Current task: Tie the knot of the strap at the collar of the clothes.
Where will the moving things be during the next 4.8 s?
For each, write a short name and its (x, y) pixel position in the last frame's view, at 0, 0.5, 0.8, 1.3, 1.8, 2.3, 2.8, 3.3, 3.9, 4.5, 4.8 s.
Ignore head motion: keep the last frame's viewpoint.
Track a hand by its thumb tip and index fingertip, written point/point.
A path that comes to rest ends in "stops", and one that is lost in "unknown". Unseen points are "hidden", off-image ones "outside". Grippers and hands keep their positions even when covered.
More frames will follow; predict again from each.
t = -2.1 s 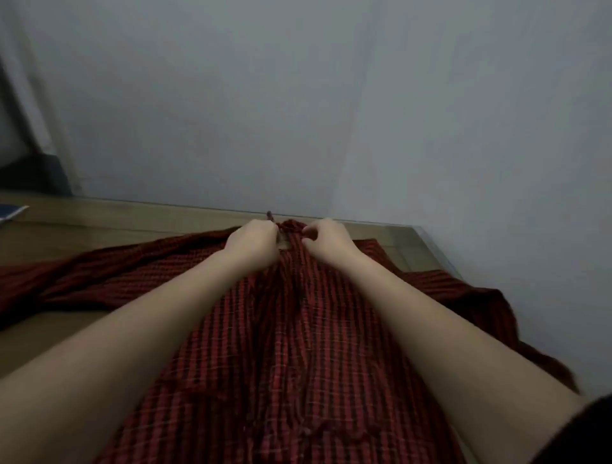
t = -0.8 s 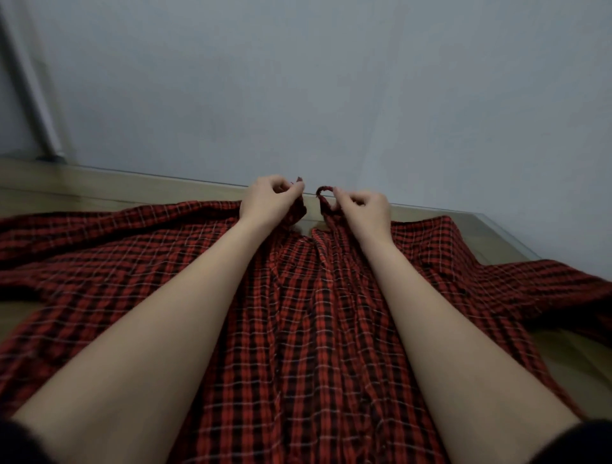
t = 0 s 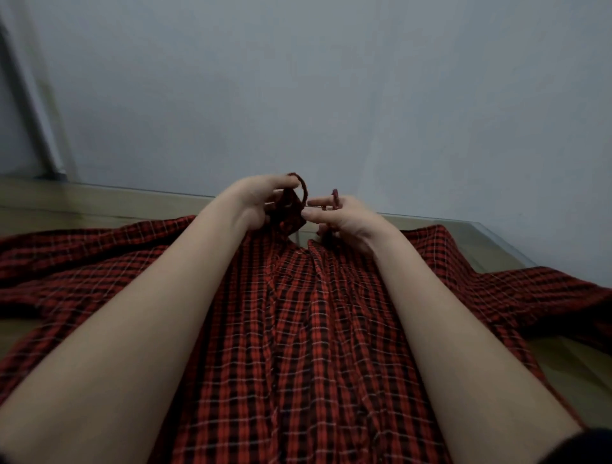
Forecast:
left hand: (299, 185)/(296, 192) (320, 182)/(340, 182) (314, 192)/(333, 178) (306, 180)/(307, 177) (315, 236)/(318, 232) (314, 176)/(320, 180) (311, 195)/(322, 187) (284, 178)/(290, 181) (268, 183)/(275, 176) (291, 162)/(315, 166) (304, 164)/(320, 157)
right hand: (302, 213)/(304, 207) (303, 195)/(305, 195) (301, 207)/(295, 213) (333, 186)/(325, 189) (325, 195)/(319, 196) (328, 171)/(323, 191) (325, 170)/(318, 181) (335, 185)/(337, 204) (355, 195)/(356, 195) (315, 212)/(310, 209) (303, 202)/(305, 218)

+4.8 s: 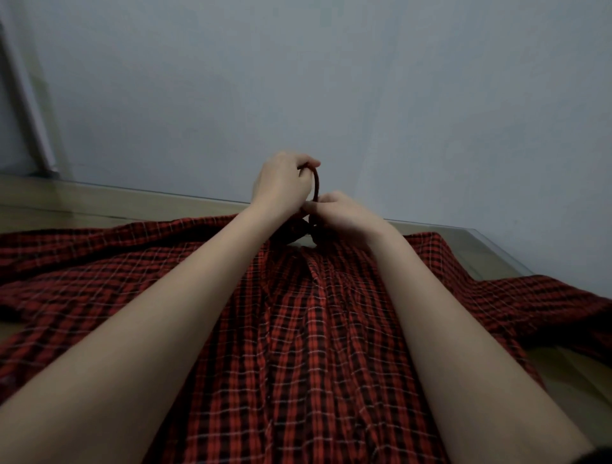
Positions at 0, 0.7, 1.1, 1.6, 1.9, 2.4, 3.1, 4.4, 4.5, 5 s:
left hand: (302, 166)/(318, 160) (314, 194)/(321, 184) (316, 170)/(323, 169) (314, 202)/(322, 198) (307, 185)/(320, 178) (335, 178)/(346, 171) (313, 164)/(319, 184) (289, 182)/(295, 196) (293, 180)/(299, 190) (297, 172)/(305, 176)
right hand: (300, 205)/(302, 221) (331, 181)/(320, 196) (342, 178)/(330, 184) (333, 182)/(333, 182) (333, 177)/(326, 177) (335, 188)/(332, 166) (337, 179)/(332, 171) (341, 219)/(330, 219) (345, 218)/(337, 212) (333, 187)/(319, 184)

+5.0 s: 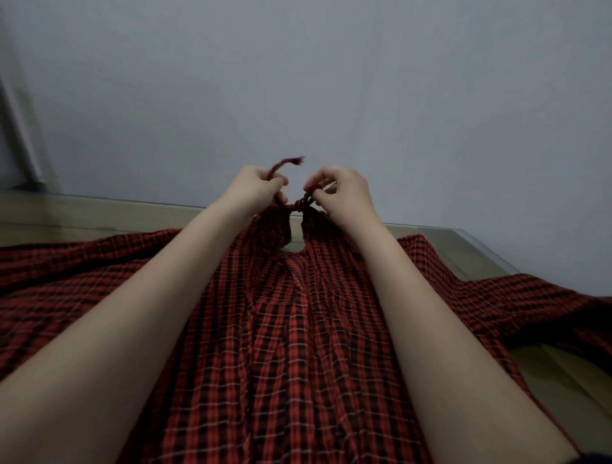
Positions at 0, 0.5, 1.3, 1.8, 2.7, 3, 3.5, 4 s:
left hand: (280, 178)/(289, 182) (297, 199)/(304, 211) (322, 198)/(314, 196) (306, 189)/(307, 190) (289, 183)/(294, 179) (292, 188)/(296, 184) (297, 195)/(296, 191) (291, 193)/(289, 184)
right hand: (316, 192)/(303, 190) (304, 186)/(296, 183) (308, 177)/(327, 194) (311, 196)/(306, 197) (299, 189)/(297, 192) (303, 189)/(300, 197) (308, 201)/(298, 198) (305, 193)/(291, 192)

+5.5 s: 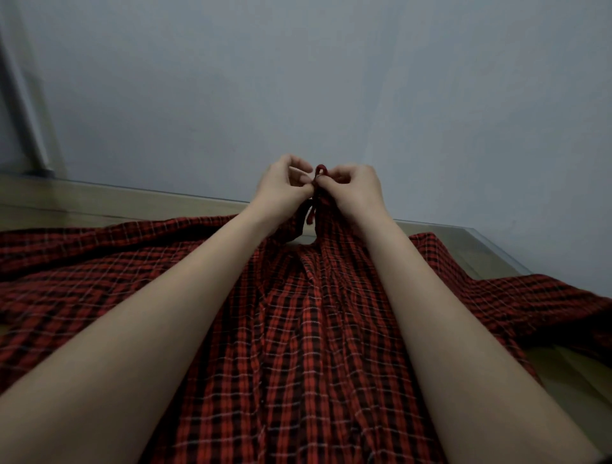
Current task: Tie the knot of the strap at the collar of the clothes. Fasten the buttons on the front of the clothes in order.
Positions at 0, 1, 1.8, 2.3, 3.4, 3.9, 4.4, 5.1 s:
red and black plaid smock with ties: (303, 339) (302, 337) (302, 337) (304, 335) (303, 340) (305, 343) (307, 350) outside
left hand: (309, 187)/(310, 172) (308, 187)/(314, 181) (300, 180)/(308, 176) (312, 188)/(311, 190) (309, 212)/(309, 210) (303, 192)/(303, 192) (295, 219)/(305, 214) (317, 406)/(323, 438)
right hand: (314, 174)/(313, 183) (310, 174)/(311, 194) (311, 201)/(314, 193) (312, 196)/(318, 186) (326, 213)/(325, 209) (339, 199)/(336, 193) (344, 219)/(331, 218) (347, 415)/outside

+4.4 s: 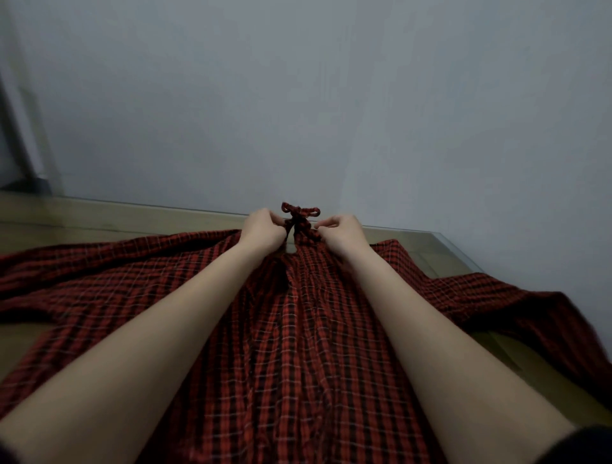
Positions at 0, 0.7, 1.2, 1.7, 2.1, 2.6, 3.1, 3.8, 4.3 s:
red and black plaid smock with ties: (290, 340) outside outside outside outside outside outside outside outside
left hand: (278, 231)/(287, 226) (286, 367)/(290, 388) outside outside outside outside (319, 428)/(303, 382) outside outside
right hand: (320, 229)/(310, 228) (309, 375)/(330, 403) outside outside outside outside outside (346, 463)/outside outside

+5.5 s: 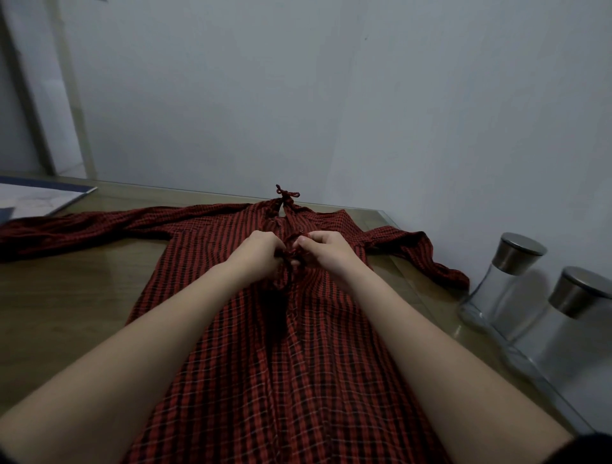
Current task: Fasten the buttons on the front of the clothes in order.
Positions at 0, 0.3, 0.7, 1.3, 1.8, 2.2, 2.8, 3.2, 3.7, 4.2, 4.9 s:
left hand: (278, 255)/(282, 262) (278, 255)/(290, 243) (265, 243)/(274, 230) (214, 278)/(229, 262) (237, 248)/(249, 234) (269, 237)/(251, 200) (271, 254)/(278, 254) (269, 273)/(275, 269) (280, 258)/(277, 265) (275, 260)/(271, 261) (251, 274)/(252, 277)
right hand: (299, 240)/(294, 249) (298, 240)/(293, 248) (307, 250)/(301, 250) (323, 281)/(312, 279) (282, 256)/(282, 265) (278, 259)/(287, 277) (289, 252)/(281, 257) (288, 259)/(282, 249) (297, 267)/(280, 256) (286, 270)/(279, 252) (300, 270)/(295, 265)

